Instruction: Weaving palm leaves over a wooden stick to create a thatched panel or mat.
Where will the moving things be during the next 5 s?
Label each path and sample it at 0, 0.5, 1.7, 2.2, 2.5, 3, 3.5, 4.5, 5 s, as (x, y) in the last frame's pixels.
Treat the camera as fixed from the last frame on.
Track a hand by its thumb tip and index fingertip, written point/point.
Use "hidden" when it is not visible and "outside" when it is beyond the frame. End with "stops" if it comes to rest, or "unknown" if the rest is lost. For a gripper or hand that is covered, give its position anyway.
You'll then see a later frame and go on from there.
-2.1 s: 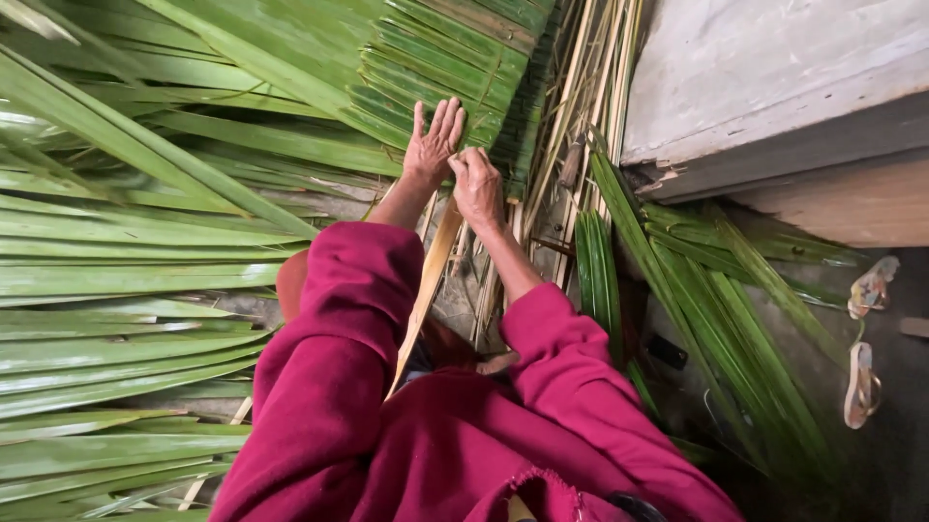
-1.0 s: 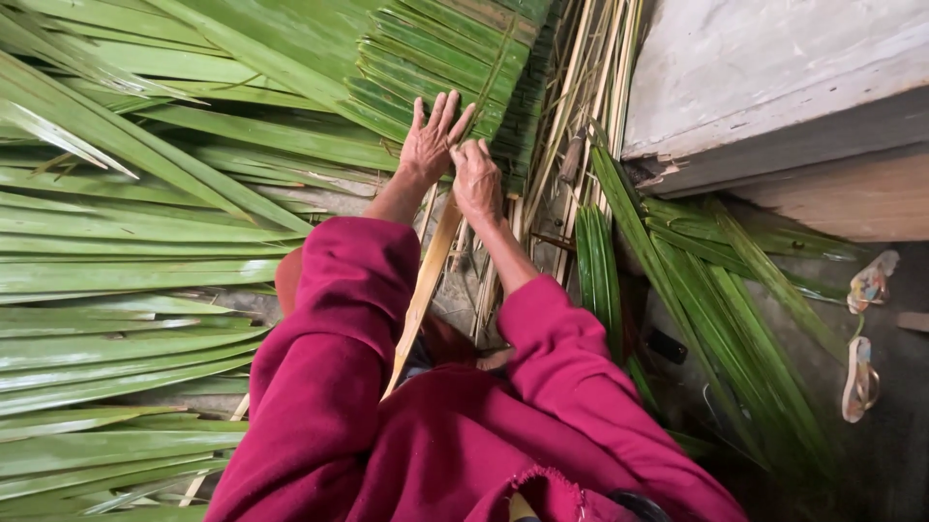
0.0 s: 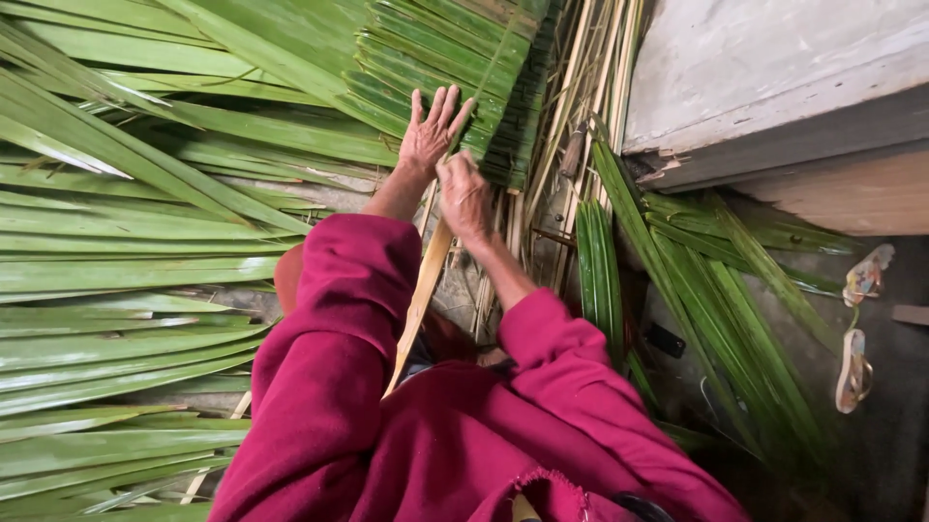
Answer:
wooden stick: (431, 262) (431, 262) (431, 262) (431, 262) (431, 262) (437, 273) (436, 288) (481, 292) (481, 292)
woven palm leaf panel: (438, 55) (438, 55) (438, 55) (438, 55) (438, 55) (438, 87) (441, 97) (468, 104) (468, 104)
dark green palm leaf bunch: (597, 273) (597, 273) (597, 273) (597, 273) (595, 277) (594, 282) (594, 290) (576, 300) (577, 294)
thin green stitching strip: (483, 80) (475, 98) (479, 93) (507, 96) stops
left hand: (446, 141)/(470, 98) (444, 136)/(471, 98) (446, 138)/(468, 97) (458, 153)/(457, 98) (448, 175)/(449, 147) (471, 194)/(454, 195) (466, 200)/(448, 171) (568, 241)/(560, 232) (560, 238)/(554, 236)
right hand: (446, 165)/(448, 172) (444, 182)/(446, 184) (437, 193)/(441, 203) (447, 189)/(450, 178) (561, 218)/(574, 202) (582, 265)/(604, 248) (580, 261)/(605, 237) (551, 254)/(576, 216) (569, 242)/(584, 210)

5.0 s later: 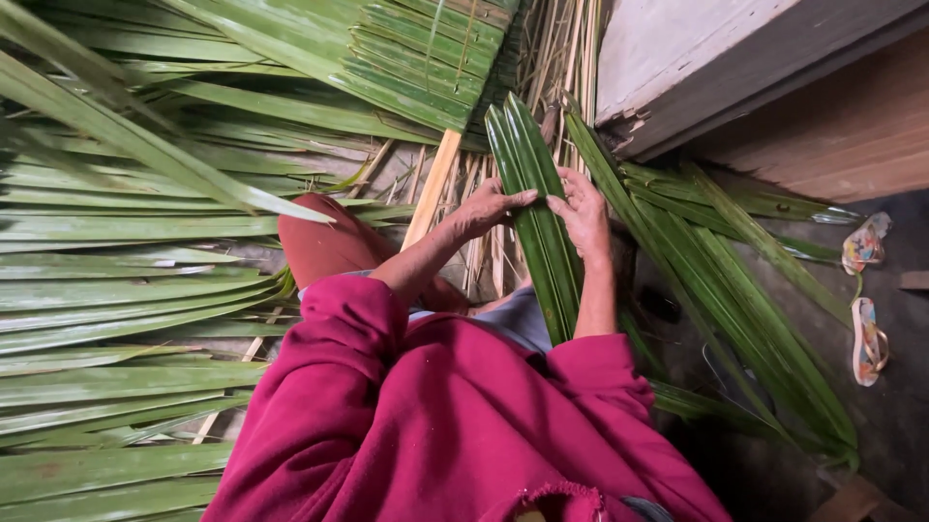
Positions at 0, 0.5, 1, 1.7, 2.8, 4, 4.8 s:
wooden stick: (425, 210) (425, 210) (425, 210) (425, 210) (418, 251) (429, 239) (429, 239)
dark green palm leaf bunch: (547, 246) (554, 233) (568, 220) (504, 167) (514, 150) stops
left hand: (534, 197)/(530, 196) (542, 186)/(537, 187) (523, 169)/(513, 174) (435, 136)/(436, 136) (417, 110)/(404, 118) (417, 95)/(408, 101) (419, 100)/(409, 108)
right hand: (544, 200)/(558, 167) (551, 186)/(557, 153) (529, 178)/(523, 150) (465, 137)/(457, 111) (440, 180)/(456, 179) (470, 116)/(491, 129) (459, 110)/(485, 125)

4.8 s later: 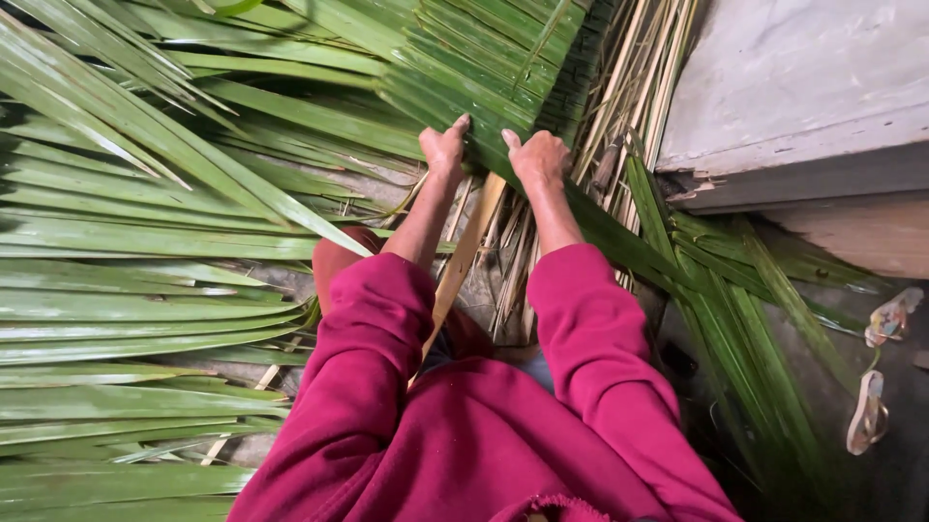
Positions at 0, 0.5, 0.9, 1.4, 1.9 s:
left hand: (467, 121)/(456, 126) (465, 119)/(455, 125) (495, 132)/(481, 142) (492, 136)/(480, 148) (498, 139)/(496, 148)

